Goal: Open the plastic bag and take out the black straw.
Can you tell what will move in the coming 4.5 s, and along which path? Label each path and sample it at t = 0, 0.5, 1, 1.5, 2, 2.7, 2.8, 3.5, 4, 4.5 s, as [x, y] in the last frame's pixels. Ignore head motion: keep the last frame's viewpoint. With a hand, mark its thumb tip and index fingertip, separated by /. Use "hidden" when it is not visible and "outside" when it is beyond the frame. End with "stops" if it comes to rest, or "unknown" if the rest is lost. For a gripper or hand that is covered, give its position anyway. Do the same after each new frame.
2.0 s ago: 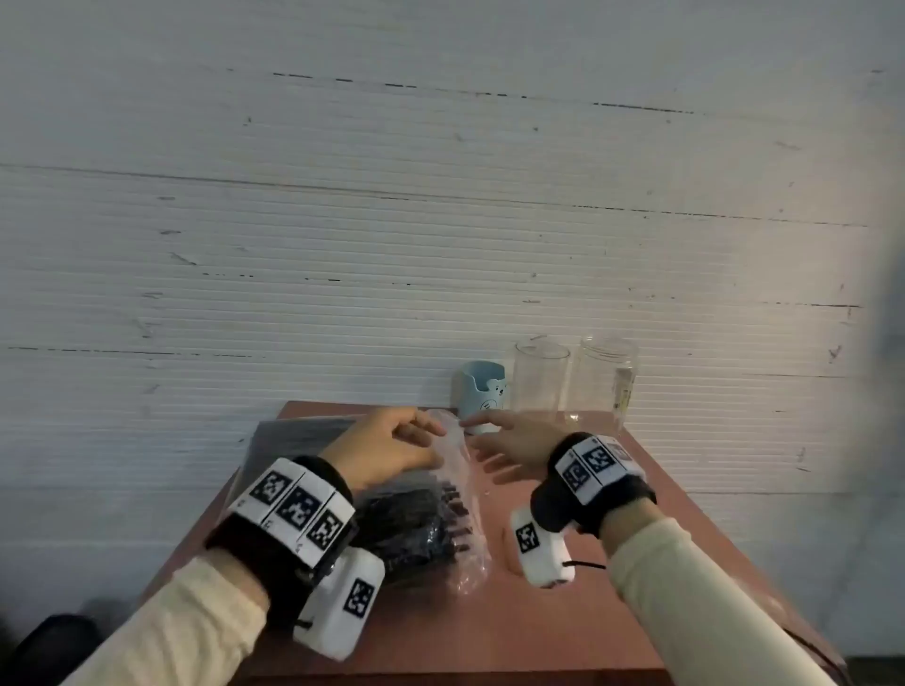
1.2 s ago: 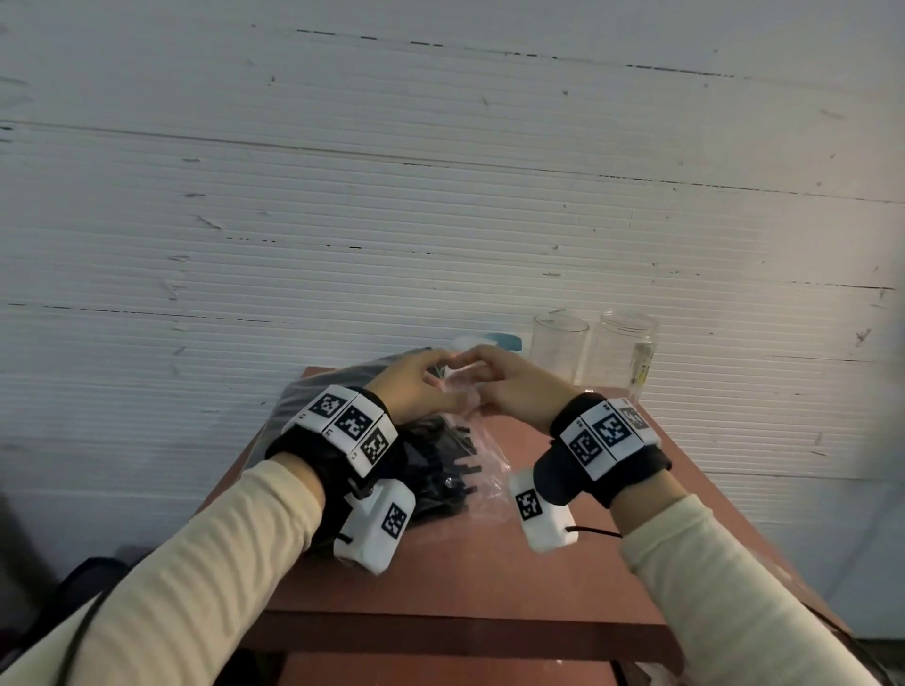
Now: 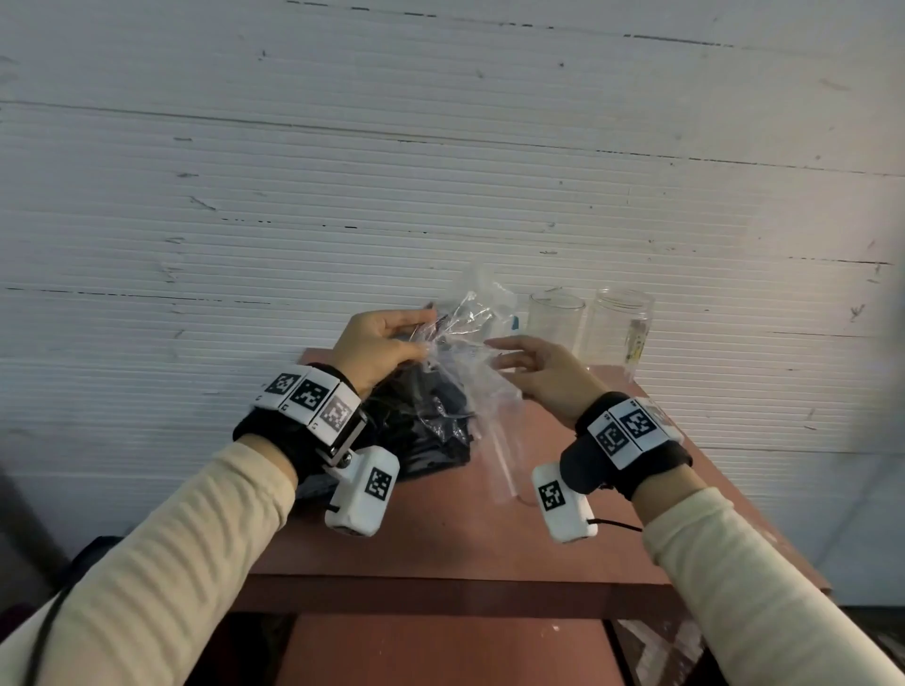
clear plastic bag of black straws: [420, 410] [439, 444] [436, 441] [436, 457] [457, 450] [473, 459] [475, 460] [472, 463] [455, 450] [446, 447]
left hand: [432, 357]/[436, 316] [492, 343]/[483, 324] [461, 358]/[462, 307] [499, 365]/[488, 332] [524, 328]/[526, 316] [542, 360]/[540, 327] [542, 361]/[543, 331] [540, 385]/[534, 362] [502, 353]/[509, 343] [470, 370]/[483, 319]
right hand: [495, 382]/[483, 348] [518, 377]/[506, 332] [521, 358]/[512, 325] [539, 338]/[522, 325] [564, 340]/[557, 323] [541, 372]/[545, 351] [554, 376]/[547, 351] [562, 377]/[538, 375] [600, 377]/[576, 376] [588, 457]/[574, 380]

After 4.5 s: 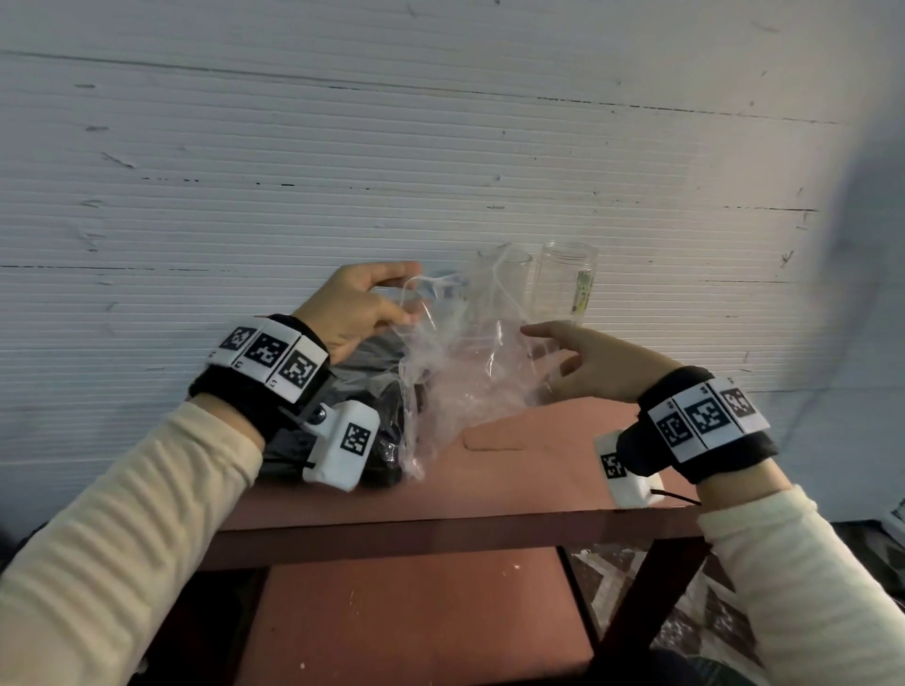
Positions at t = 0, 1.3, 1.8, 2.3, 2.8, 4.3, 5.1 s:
clear plastic bag of black straws: [382, 396] [370, 404] [361, 409] [351, 399] [363, 322] [360, 352] [376, 374]
left hand: [409, 322]/[421, 272] [376, 327]/[386, 310] [376, 331]/[368, 327] [333, 369]/[357, 329] [349, 285]/[330, 211] [311, 270]/[311, 270] [339, 273]/[347, 274]
right hand: [525, 400]/[514, 328] [479, 338]/[463, 329] [434, 348]/[424, 329] [409, 346]/[402, 312] [399, 259]/[379, 191] [414, 271]/[392, 239] [418, 318]/[416, 297]

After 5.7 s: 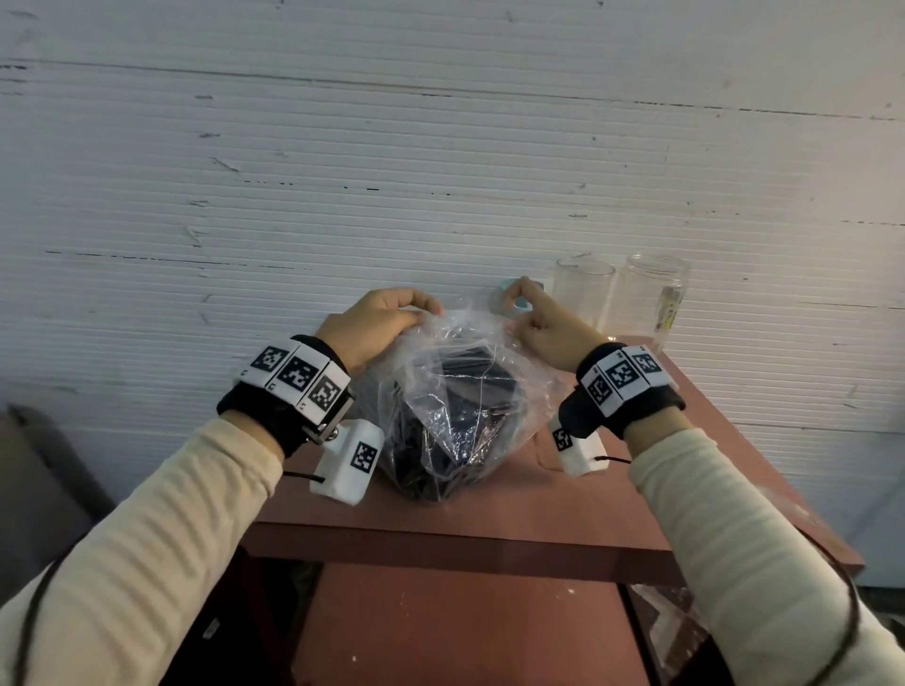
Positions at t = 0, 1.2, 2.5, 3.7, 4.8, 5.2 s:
clear plastic bag of black straws: [450, 406] [452, 411] [447, 362] [443, 320] [420, 319] [419, 324]
left hand: [423, 321]/[447, 323] [442, 392]/[441, 347] [436, 316]/[407, 297] [435, 301]/[384, 278] [412, 300]/[393, 290] [386, 348]/[374, 298]
right hand: [516, 324]/[506, 312] [506, 375]/[529, 388] [483, 362]/[481, 312] [496, 270]/[512, 230] [458, 283]/[471, 304] [461, 308]/[478, 308]

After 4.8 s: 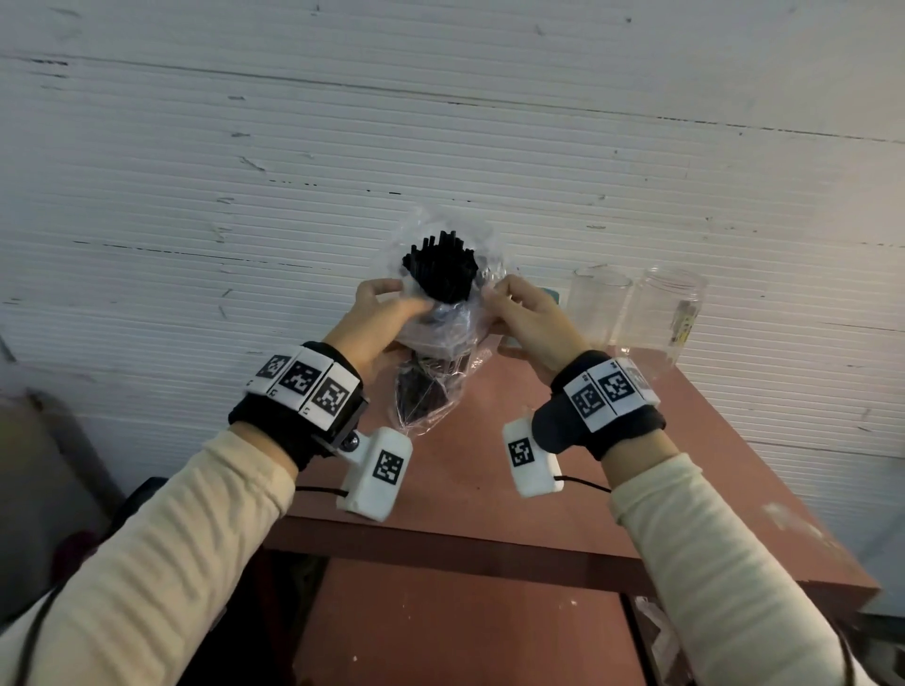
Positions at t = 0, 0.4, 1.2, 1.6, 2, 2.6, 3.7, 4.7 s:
clear plastic bag of black straws: [441, 322] [440, 327] [456, 330] [477, 347] [490, 353] [519, 368] [507, 378] [504, 386]
left hand: [434, 304]/[415, 294] [406, 350]/[396, 301] [454, 359]/[422, 280] [451, 376]/[428, 293] [449, 398]/[447, 309] [464, 420]/[479, 326] [481, 275]/[481, 285] [477, 287]/[475, 295]
right hand: [480, 289]/[492, 310] [482, 313]/[499, 314] [518, 268]/[516, 277] [540, 301]/[540, 284] [562, 310]/[558, 301] [592, 329]/[589, 302] [541, 293]/[549, 310] [530, 311]/[526, 314]

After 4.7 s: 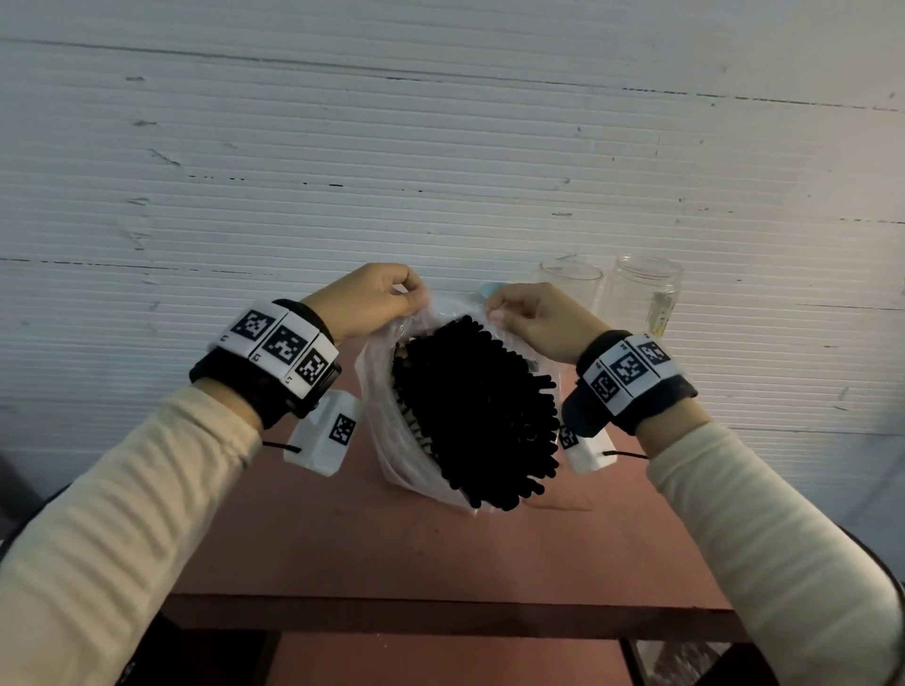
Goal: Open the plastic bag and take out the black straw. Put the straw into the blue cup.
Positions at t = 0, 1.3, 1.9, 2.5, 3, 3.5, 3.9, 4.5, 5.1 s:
clear plastic bag of black straws: [464, 406] [430, 364] [438, 376] [441, 376] [437, 365] [348, 366] [356, 384] [365, 383] [365, 383]
light blue cup: [492, 296] [492, 296] [492, 296] [492, 296] [492, 296] [492, 296] [492, 296] [466, 314] [472, 319]
left hand: [426, 294]/[424, 303] [345, 306]/[363, 292] [428, 376]/[385, 295] [433, 376]/[402, 288] [390, 308]/[401, 250] [348, 301]/[360, 255] [376, 343]/[390, 303] [393, 350]/[405, 311] [393, 353]/[403, 312]
right hand: [490, 316]/[485, 321] [516, 278]/[521, 270] [477, 387]/[508, 312] [429, 296]/[415, 242] [441, 277]/[427, 233] [411, 311]/[404, 295] [480, 315]/[510, 312] [472, 311]/[527, 308] [481, 316]/[517, 292]

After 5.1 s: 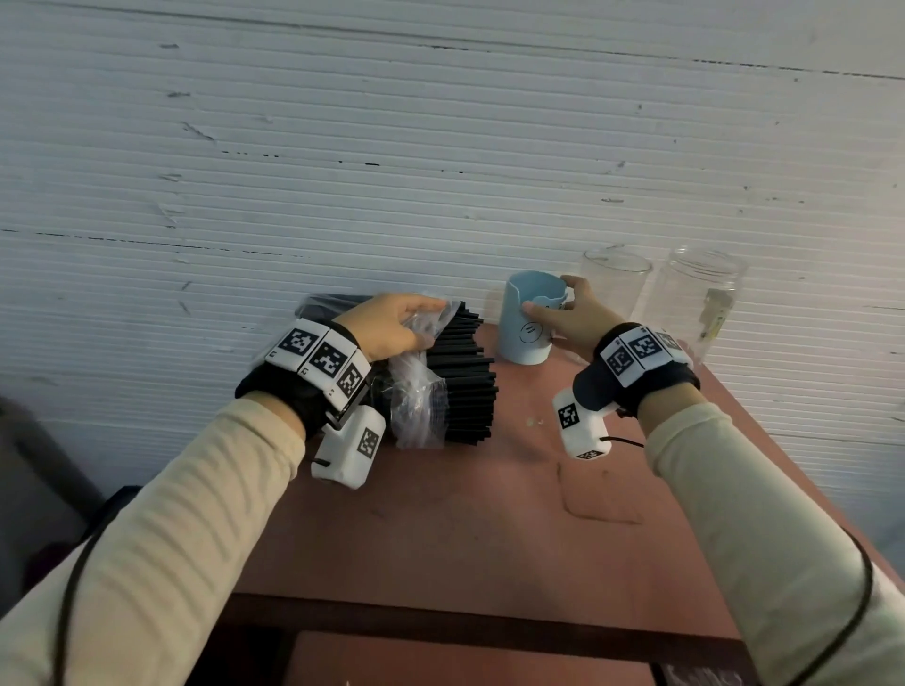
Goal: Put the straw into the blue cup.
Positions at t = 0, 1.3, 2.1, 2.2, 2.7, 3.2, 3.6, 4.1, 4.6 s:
clear plastic bag of black straws: [399, 375] [441, 402] [428, 401] [427, 399] [429, 402] [429, 402] [434, 400] [415, 380] [415, 380]
light blue cup: [530, 317] [652, 399] stops
small bunch of black straws: hidden hidden hidden [507, 369] [517, 367] [541, 379] [541, 374] [622, 369] [776, 330]
left hand: [429, 344]/[440, 302] [466, 341]/[465, 290] [450, 349]/[460, 299] [450, 351]/[460, 301] [452, 355]/[463, 304] [451, 356]/[463, 306] [455, 354]/[465, 305] [606, 418]/[600, 313] [722, 352]/[704, 336]
right hand: [521, 308]/[559, 283] [597, 324]/[618, 291] [505, 363]/[505, 342] [499, 369]/[496, 350] [522, 361]/[512, 344] [577, 354]/[572, 350] [564, 359]/[561, 359] [627, 354]/[624, 356] [815, 307]/[804, 276]

